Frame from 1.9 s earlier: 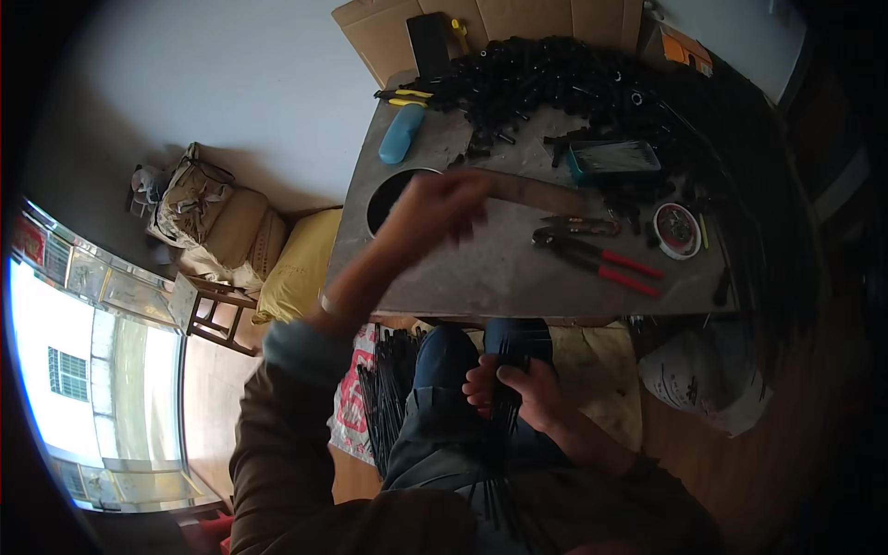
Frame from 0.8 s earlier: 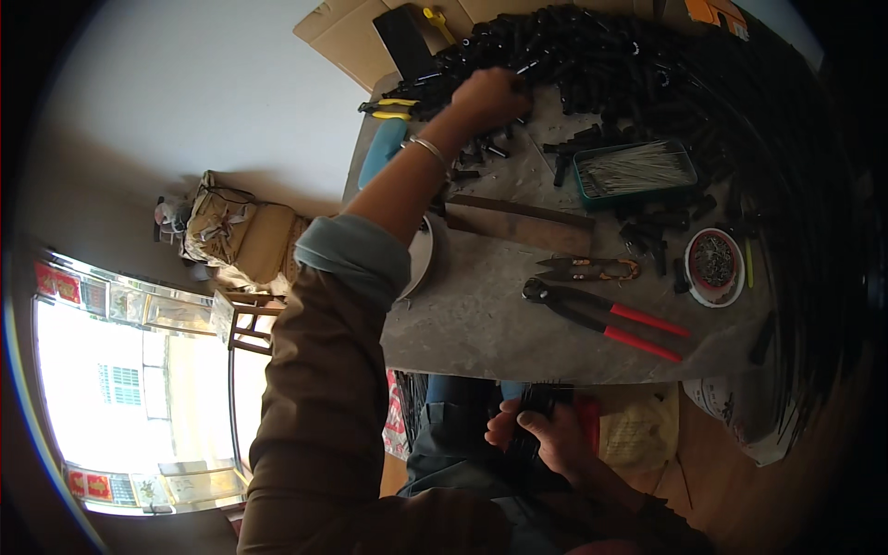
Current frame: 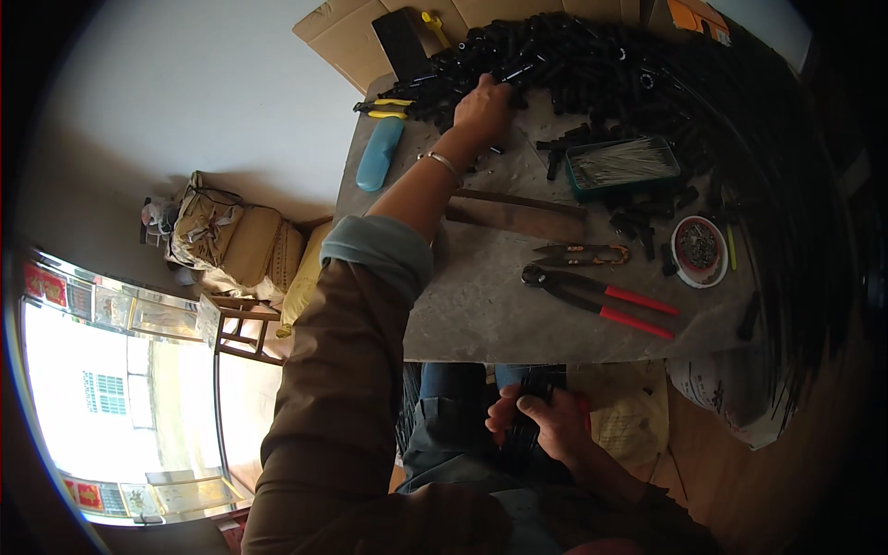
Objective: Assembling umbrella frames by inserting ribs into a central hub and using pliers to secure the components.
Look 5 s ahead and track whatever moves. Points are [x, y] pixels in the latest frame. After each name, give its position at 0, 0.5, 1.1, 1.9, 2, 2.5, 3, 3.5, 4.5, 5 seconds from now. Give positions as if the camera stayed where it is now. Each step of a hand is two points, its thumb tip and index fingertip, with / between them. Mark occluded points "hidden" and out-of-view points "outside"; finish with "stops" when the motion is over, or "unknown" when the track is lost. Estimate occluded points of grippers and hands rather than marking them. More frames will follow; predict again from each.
bundle of black umbrella ribs: [523, 433] [483, 462] [441, 492] [448, 488] [449, 487] [449, 486] [450, 486] [458, 489] stops
black plastic umbrella hub: hidden [410, 335] [383, 395] [384, 387] [385, 386] [386, 386] [384, 384] [398, 403] stops
left hand: [512, 113]/[507, 97] [440, 338]/[458, 321] [393, 392]/[408, 382] [404, 390]/[412, 377] [405, 387]/[412, 376] [410, 391]/[416, 379] [413, 391]/[415, 384] [431, 415]/[436, 395] stops
right hand: [521, 400]/[507, 393] [475, 411]/[466, 408] [427, 443]/[426, 434] [436, 438]/[436, 426] [437, 437]/[437, 425] [437, 437]/[437, 425] [435, 437]/[439, 427] [440, 434]/[439, 430] [440, 437]/[446, 431] [443, 437]/[448, 429]

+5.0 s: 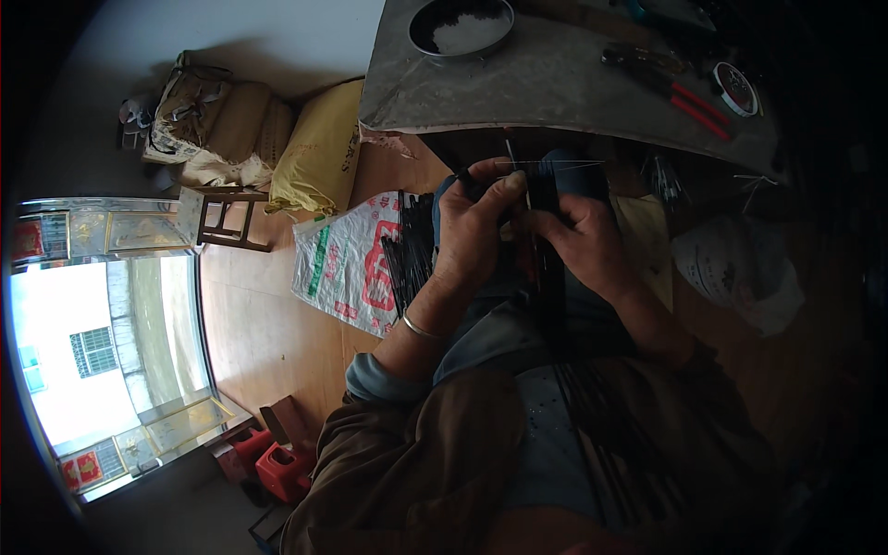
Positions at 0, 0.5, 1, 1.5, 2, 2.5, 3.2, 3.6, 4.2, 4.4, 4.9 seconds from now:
black plastic umbrella hub: [469, 182] [469, 186] [472, 188] [479, 188] [519, 126] [522, 130] [523, 125] [522, 123] [529, 124] [523, 126] [519, 137]
left hand: [515, 177]/[515, 168] [515, 180]/[519, 170] [508, 177]/[518, 172] [515, 184]/[526, 179] [526, 115]/[552, 114] [516, 119]/[541, 107] [525, 122]/[542, 108] [522, 113]/[540, 106] [538, 124]/[539, 111] [533, 124]/[539, 118] [503, 112]/[532, 122]
right hand: [525, 220]/[524, 217] [531, 217]/[519, 224] [531, 217]/[526, 228] [523, 209]/[524, 177] [522, 202]/[523, 188] [531, 198]/[531, 192] [532, 196]/[529, 186] [531, 199]/[530, 189] [531, 196]/[530, 186] [531, 195]/[530, 186] [530, 198]/[525, 192]

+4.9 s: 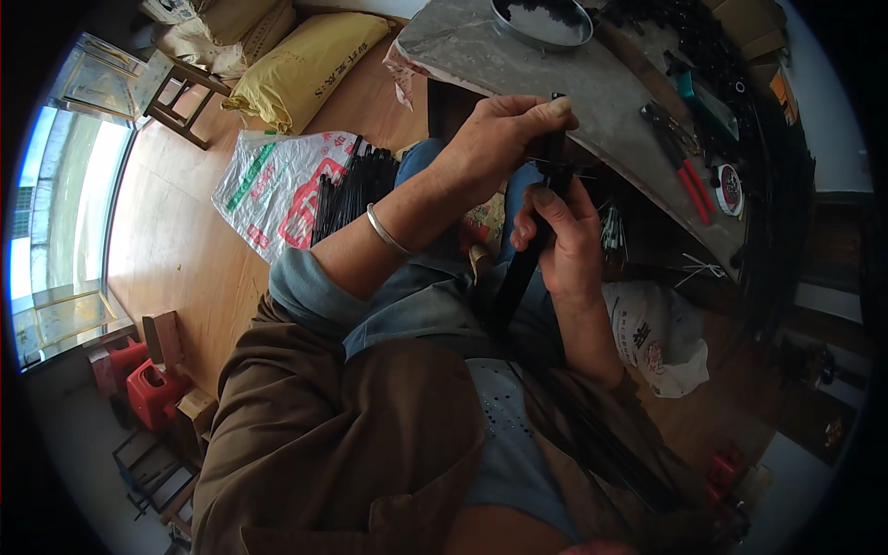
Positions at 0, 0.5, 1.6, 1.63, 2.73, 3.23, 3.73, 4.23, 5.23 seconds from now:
bundle of black umbrella ribs: [513, 289] [519, 283] [532, 293] [530, 292] [532, 291] [527, 294] [535, 299] [540, 284] [543, 192]
black plastic umbrella hub: [558, 130] [558, 134] [569, 150] [567, 148] [571, 146] [568, 144] [579, 157] [593, 146] [590, 104]
left hand: [561, 103]/[572, 125] [551, 177]/[548, 153] [559, 191]/[571, 172] [558, 189]/[569, 170] [557, 186]/[570, 165] [550, 179]/[567, 162] [559, 199]/[573, 175] [546, 171]/[556, 135] [575, 133]/[577, 116]
right hand: [544, 188]/[537, 181] [545, 186]/[537, 175] [551, 212]/[537, 222] [549, 210]/[537, 220] [554, 200]/[545, 219] [546, 206]/[540, 223] [565, 214]/[547, 188] [579, 198]/[555, 177] [568, 147]/[578, 128]

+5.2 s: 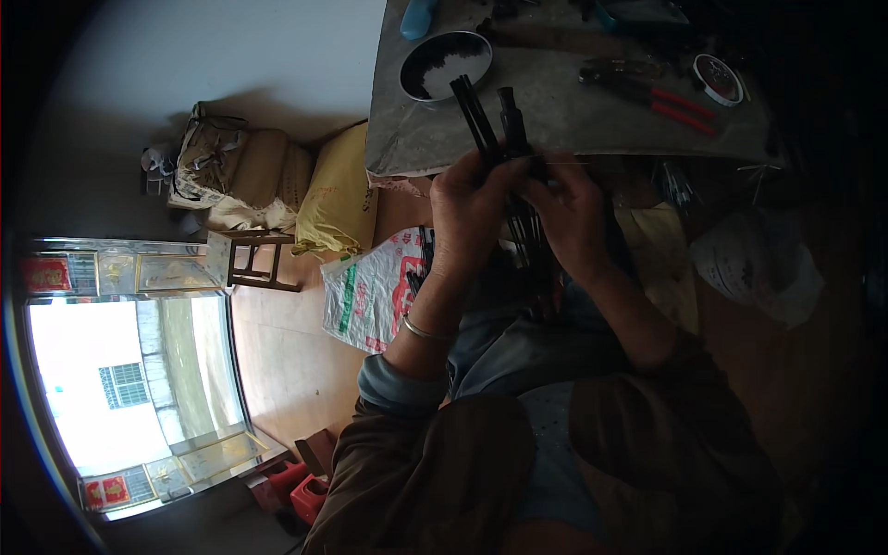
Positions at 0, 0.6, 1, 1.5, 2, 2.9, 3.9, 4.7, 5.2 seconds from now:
bundle of black umbrella ribs: [524, 229] [517, 238] [522, 241] [515, 248] [512, 250] [504, 251] stops
black plastic umbrella hub: [513, 128] [505, 135] [508, 138] [487, 141] [488, 141] [473, 143] [473, 150] [474, 152] [466, 153]
left hand: [515, 164]/[513, 145] [508, 176]/[505, 156] [514, 182]/[509, 161] [493, 180]/[488, 160] [489, 185]/[485, 162] [477, 182]/[482, 165] [484, 185]/[489, 172] [483, 187]/[490, 174] [470, 183]/[482, 167]
right hand: [521, 179]/[523, 153] [524, 190]/[517, 190] [526, 188]/[523, 196] [511, 189]/[508, 197] [509, 190]/[504, 196] [499, 199]/[496, 199] [493, 201]/[501, 215] [496, 204]/[506, 219] [488, 208]/[504, 218]

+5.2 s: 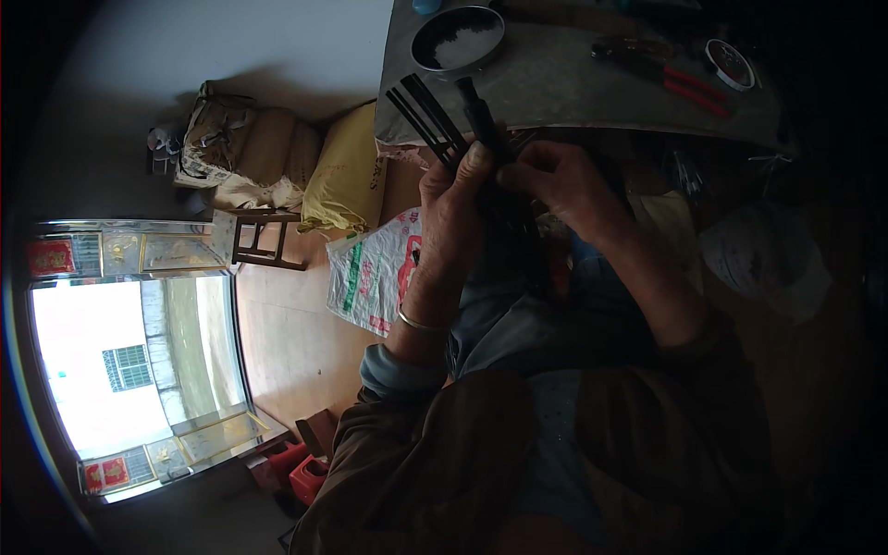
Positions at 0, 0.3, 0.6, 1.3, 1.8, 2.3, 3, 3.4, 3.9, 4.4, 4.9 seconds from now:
bundle of black umbrella ribs: [509, 219] [508, 220] [505, 218] [515, 211] [517, 220] [521, 223] [510, 203] [515, 201] [519, 192] [503, 193] [495, 195]
black plastic umbrella hub: [479, 117] [490, 118] [486, 116] [504, 104] [496, 108] [510, 113] [490, 108] [495, 111] [504, 110] [482, 107] [479, 110]
red-handled pliers: [659, 76] [659, 76] [659, 76] [659, 76] [659, 76] [659, 76] [659, 76] [659, 76] [658, 68] [610, 171] [600, 171]
left hand: [482, 145]/[494, 131] [486, 150]/[496, 136] [480, 146]/[494, 132] [494, 133]/[515, 122] [491, 141]/[519, 133] [499, 145]/[531, 139] [493, 135]/[514, 140] [496, 141]/[523, 140] [505, 137]/[534, 142] [490, 129]/[511, 154] [482, 135]/[510, 147]
right hand: [500, 172]/[516, 185] [506, 171]/[520, 184] [499, 174]/[515, 180] [522, 163]/[529, 171] [513, 170]/[509, 141] [523, 178]/[511, 147] [532, 151]/[532, 152] [547, 144]/[539, 148] [672, 85]/[685, 82] [634, 168]/[621, 173] [628, 179]/[619, 158]

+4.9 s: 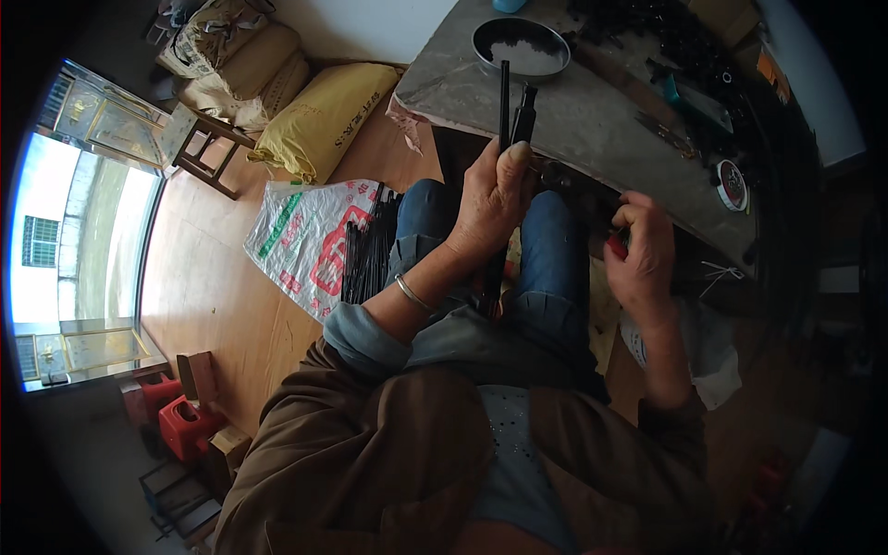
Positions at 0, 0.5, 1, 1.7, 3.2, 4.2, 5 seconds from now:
bundle of black umbrella ribs: [499, 201] [503, 202] [507, 212] [503, 216] [522, 209] [514, 200] [513, 199]
black plastic umbrella hub: [524, 119] [533, 122] [534, 142] [521, 146] [550, 142] [537, 127] [534, 128]
red-handled pliers: [599, 222] [577, 249] [584, 286] [586, 273] [624, 276] [621, 214] [597, 244]
left hand: [520, 142]/[530, 165] [530, 148]/[535, 167] [519, 161]/[540, 188] [508, 168]/[530, 197] [535, 152]/[551, 196] [548, 148]/[544, 180] [547, 146]/[544, 176]
right hand: [614, 237]/[621, 218] [585, 267]/[585, 260] [604, 296]/[584, 323] [588, 312]/[577, 301] [596, 284]/[604, 312] [638, 239]/[644, 208] [587, 258]/[612, 232]

